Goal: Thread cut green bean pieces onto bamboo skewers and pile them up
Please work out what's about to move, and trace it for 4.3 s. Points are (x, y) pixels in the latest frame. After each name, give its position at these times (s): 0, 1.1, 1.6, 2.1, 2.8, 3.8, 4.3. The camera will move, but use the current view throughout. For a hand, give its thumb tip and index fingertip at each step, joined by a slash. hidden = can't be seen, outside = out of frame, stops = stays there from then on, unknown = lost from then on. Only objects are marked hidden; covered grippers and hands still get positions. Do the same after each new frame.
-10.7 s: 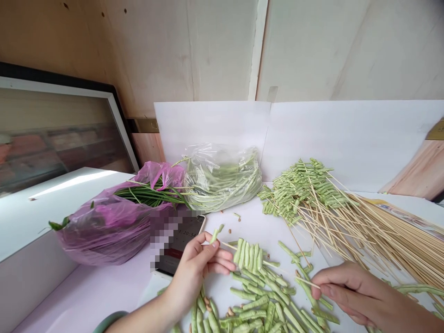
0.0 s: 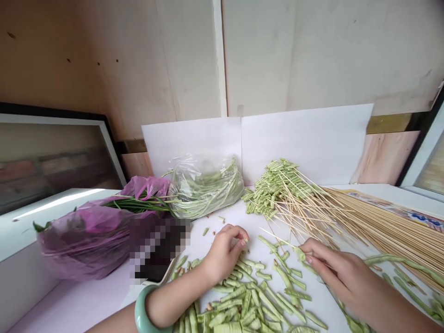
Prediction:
left hand: (245, 243)/(250, 244) (256, 243)/(248, 237) stops

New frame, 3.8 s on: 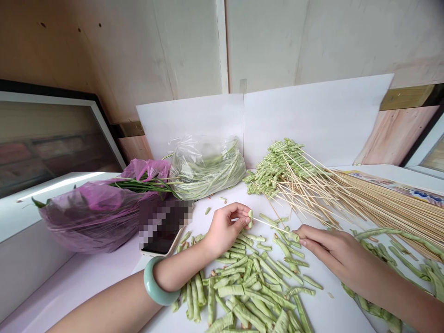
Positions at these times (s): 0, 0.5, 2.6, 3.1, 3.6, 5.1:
thin bamboo skewer: (275, 228) (275, 229) (269, 237) (284, 223) (277, 228) (278, 233)
cut green bean piece: (293, 237) (294, 239) (289, 250) (302, 231) (296, 238) (297, 245)
cut green bean piece: (250, 218) (250, 219) (285, 246) (298, 229) (292, 236) (292, 241)
cut green bean piece: hidden hidden hidden (261, 241) (249, 215) (253, 219)
left hand: (256, 217)/(251, 216) (258, 219)/(253, 218) (266, 235)/(264, 226) (257, 238)/(265, 241) (257, 218)/(250, 214) (261, 228)/(254, 218)
right hand: (302, 238)/(317, 255) (302, 239)/(316, 255) (303, 249)/(301, 262) (309, 233)/(324, 249) (306, 240)/(319, 256) (306, 245)/(316, 263)

